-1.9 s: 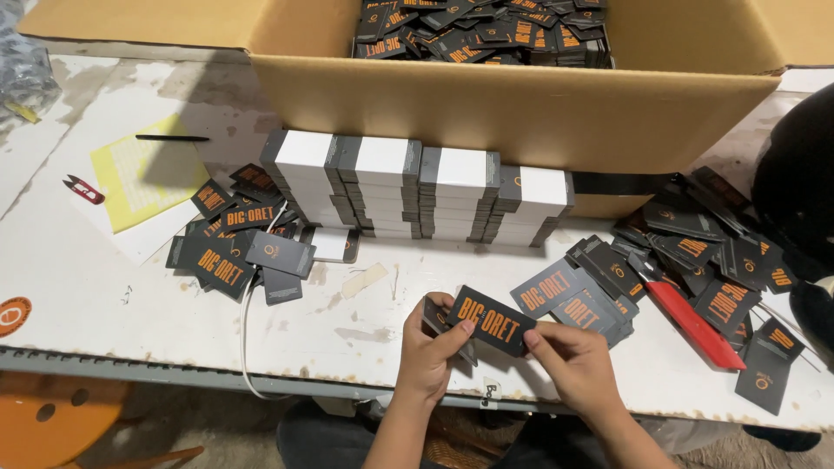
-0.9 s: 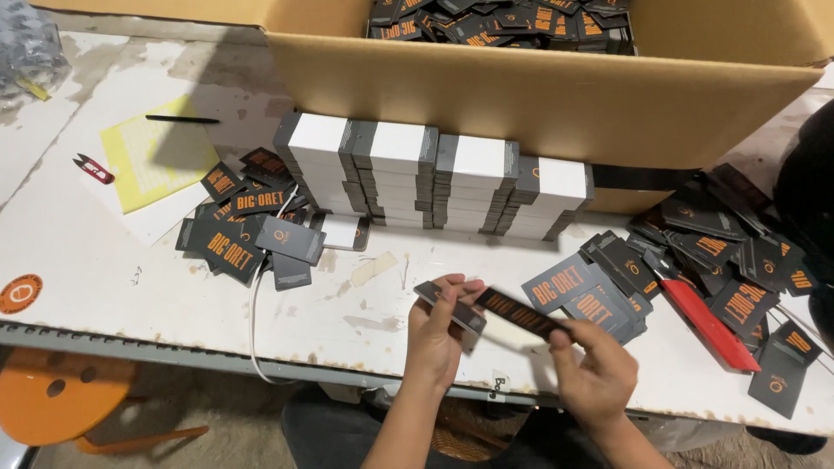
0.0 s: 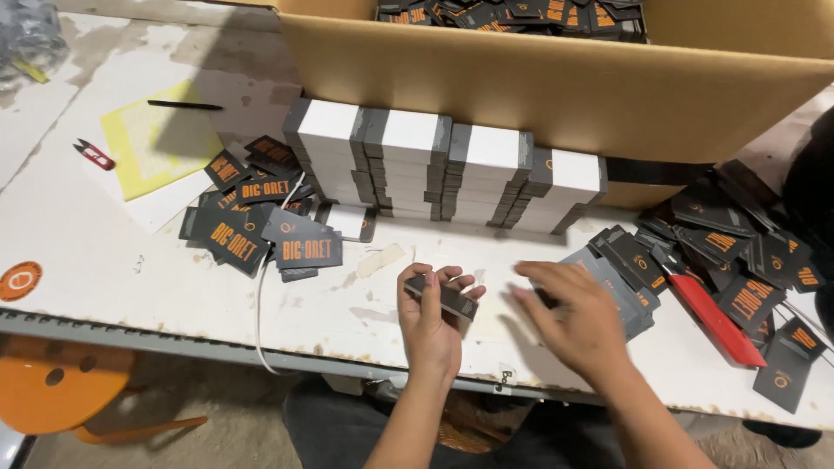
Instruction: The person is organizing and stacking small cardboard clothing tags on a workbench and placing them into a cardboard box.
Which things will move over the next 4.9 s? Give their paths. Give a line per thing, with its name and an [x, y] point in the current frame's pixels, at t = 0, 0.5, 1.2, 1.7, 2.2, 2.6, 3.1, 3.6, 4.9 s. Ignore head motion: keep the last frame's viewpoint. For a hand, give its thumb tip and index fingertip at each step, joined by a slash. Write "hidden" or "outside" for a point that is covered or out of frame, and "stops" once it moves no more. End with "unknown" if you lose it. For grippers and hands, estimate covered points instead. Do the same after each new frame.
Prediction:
stack of black clothing tags: [440, 297] [463, 304] [484, 319] [488, 326] [499, 337] [496, 332] [479, 323] [490, 316] [506, 340]
black tag with orange print: [612, 301] [614, 297] [508, 301] hidden hidden hidden hidden hidden hidden
left hand: [428, 273]/[427, 269] [467, 278]/[459, 259] [501, 307]/[500, 283] [510, 320]/[507, 298] [526, 330]/[527, 299] [523, 332]/[522, 311] [501, 310]/[504, 293] [507, 326]/[513, 288] [524, 342]/[523, 303]
right hand: [515, 287]/[511, 267] [628, 302]/[640, 276] [526, 322]/[532, 312] [498, 383]/[499, 340] [512, 373]/[510, 341] [519, 366]/[503, 308] [576, 289]/[585, 264] [506, 372]/[500, 328] [512, 378]/[514, 345]

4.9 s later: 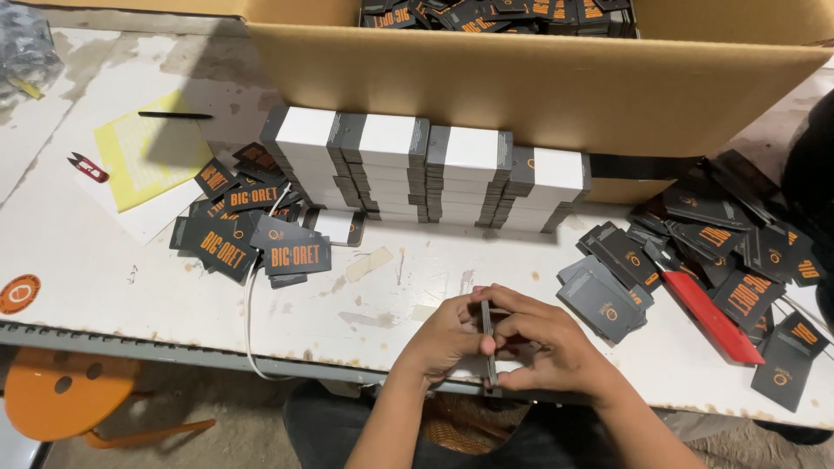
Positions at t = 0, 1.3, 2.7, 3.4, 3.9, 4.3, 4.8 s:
stack of black clothing tags: [487, 343] [502, 334] [478, 325] [493, 343] stops
black tag with orange print: [603, 306] [603, 306] [626, 298] hidden hidden hidden hidden
left hand: [505, 344]/[509, 303] [495, 322]/[513, 308] [490, 326]/[497, 302] [511, 356]/[508, 321] [506, 349]/[509, 304] [508, 351]/[511, 314] [506, 348]/[513, 313]
right hand: [491, 381]/[494, 348] [495, 379]/[516, 348] [638, 306]/[652, 290] [499, 324]/[497, 288] [496, 392]/[490, 319] [502, 385]/[489, 317] [501, 398]/[514, 350]

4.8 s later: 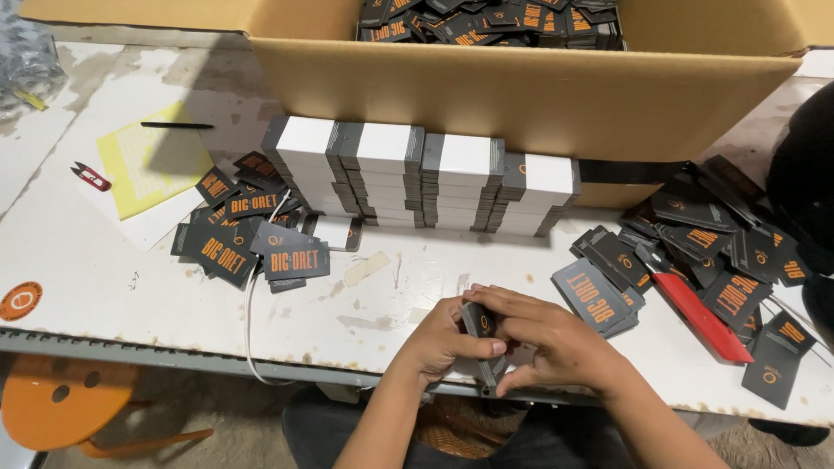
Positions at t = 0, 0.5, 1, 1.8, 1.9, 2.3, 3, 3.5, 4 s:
stack of black clothing tags: [483, 343] [491, 329] [493, 331] [490, 344] [492, 346] [489, 333] [504, 338] stops
left hand: [501, 348]/[507, 314] [502, 365]/[510, 318] [509, 367]/[513, 335] [506, 360]/[507, 310] [508, 358]/[505, 312] [510, 357]/[504, 310] [495, 338]/[497, 305] [488, 342]/[496, 302] [499, 346]/[499, 306]
right hand: [496, 396]/[508, 349] [495, 370]/[518, 344] [493, 368]/[519, 348] [502, 373]/[507, 330] [498, 373]/[514, 351] [500, 366]/[494, 321] [484, 337]/[506, 326] [492, 335]/[512, 348] [486, 349]/[526, 349]

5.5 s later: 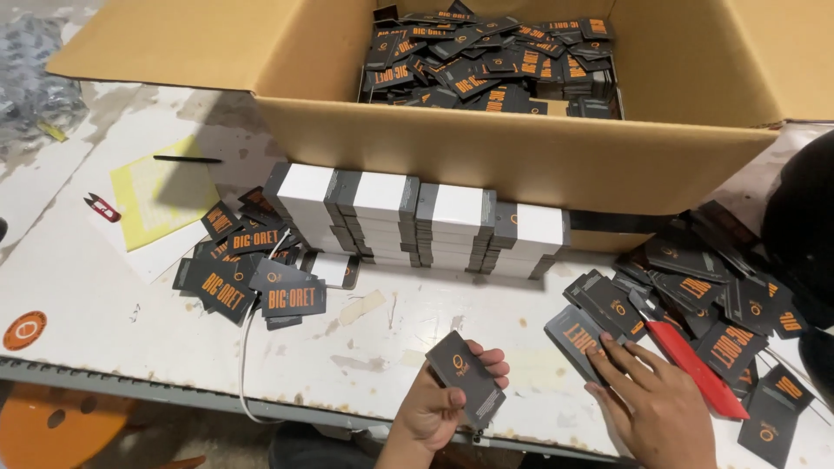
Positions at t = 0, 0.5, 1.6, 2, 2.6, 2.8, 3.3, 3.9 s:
stack of black clothing tags: [465, 379] [466, 368] [531, 405] [519, 409] [475, 379] [473, 378] [472, 378] [491, 392]
black tag with orange print: [579, 344] [596, 377] [595, 438] [595, 467] [604, 440] [606, 441] [611, 445] [597, 451]
left hand: [465, 397]/[477, 353] [455, 368]/[484, 348] [529, 420]/[525, 367] [542, 425]/[536, 369] [472, 361]/[500, 351] [468, 361]/[496, 351] [457, 357]/[495, 348] [503, 378]/[521, 380]
right hand: [589, 382]/[591, 351] [626, 368]/[611, 367] [548, 419]/[542, 400] [575, 400]/[562, 385] [596, 365]/[583, 359] [599, 365]/[584, 362] [598, 363]/[607, 403] [585, 368]/[575, 395]

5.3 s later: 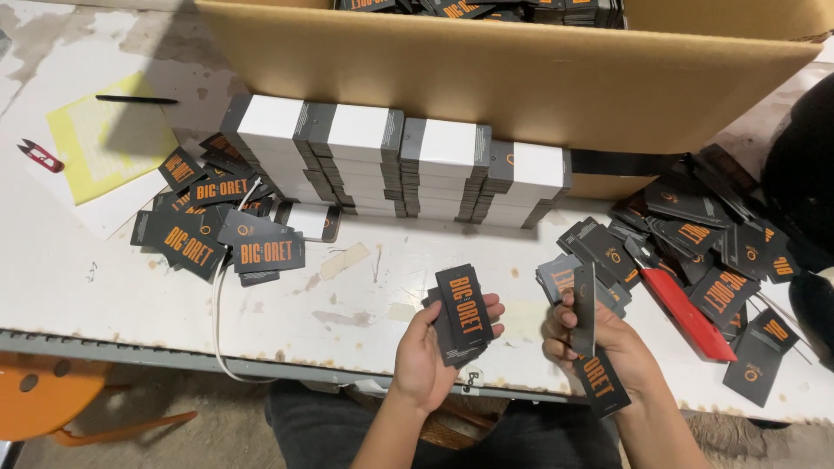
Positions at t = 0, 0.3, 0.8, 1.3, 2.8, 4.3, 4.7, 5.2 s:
stack of black clothing tags: [460, 314] [458, 315] [445, 301] [444, 330] [483, 351] [485, 348] [475, 340] [465, 349]
black tag with orange print: [599, 380] [594, 381] [376, 336] [511, 335] hidden hidden hidden hidden
black tag with orange print: [584, 309] [561, 311] [301, 305] [287, 233] stops
left hand: [436, 302]/[478, 286] [443, 301]/[476, 295] [441, 301]/[446, 274] [417, 287]/[440, 299] [505, 374]/[466, 280] [503, 333]/[506, 312] [482, 310]/[485, 304] [475, 315]/[470, 312]
right hand: [562, 338]/[569, 305] [563, 311]/[565, 319] [307, 297]/[310, 299] [521, 265]/[512, 295] [491, 426]/[484, 305] [500, 419]/[484, 294] [490, 386]/[507, 335] [554, 333]/[541, 327]

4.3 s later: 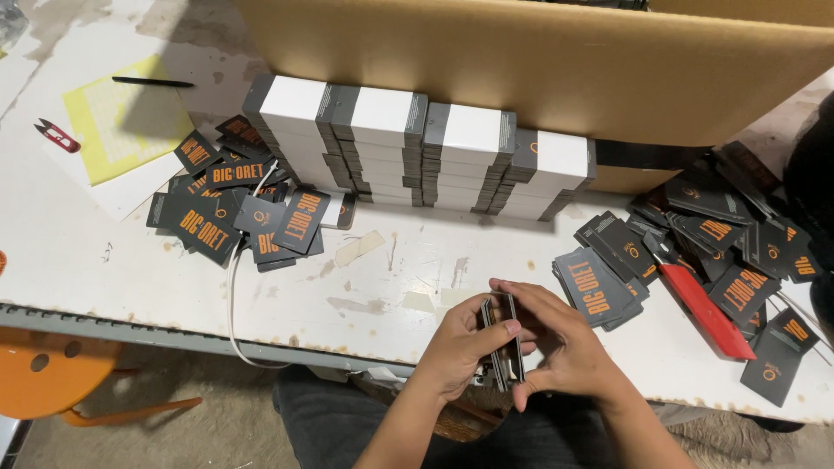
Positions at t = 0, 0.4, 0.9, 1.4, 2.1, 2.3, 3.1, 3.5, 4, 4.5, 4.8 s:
stack of black clothing tags: [502, 339] [491, 331] [481, 339] [483, 340] [487, 336] [488, 338] [490, 336] [478, 344] [485, 353] stops
black tag with orange print: hidden hidden [520, 319] [524, 315] [532, 311] [537, 315] [538, 317] [544, 302] [510, 325] [502, 334] [500, 336]
black tag with orange print: hidden hidden hidden hidden [510, 293] [510, 292] [517, 291] [498, 309] hidden hidden hidden
left hand: [520, 324]/[523, 304] [499, 301]/[501, 295] [492, 306]/[487, 303] [498, 312]/[477, 314] [497, 308]/[471, 317] [501, 314]/[474, 333] [503, 308]/[478, 323] [478, 306]/[461, 316] [471, 322]/[481, 307] [465, 317]/[492, 305] [463, 307]/[490, 303]
right hand: [517, 410]/[502, 284] [507, 376]/[524, 326] [571, 326]/[557, 320] [559, 321]/[555, 311] [572, 310]/[559, 313] [577, 311]/[573, 322] [578, 315]/[568, 329] [572, 315]/[577, 289] [531, 331]/[535, 328] [521, 343]/[516, 348] [524, 335]/[517, 357]

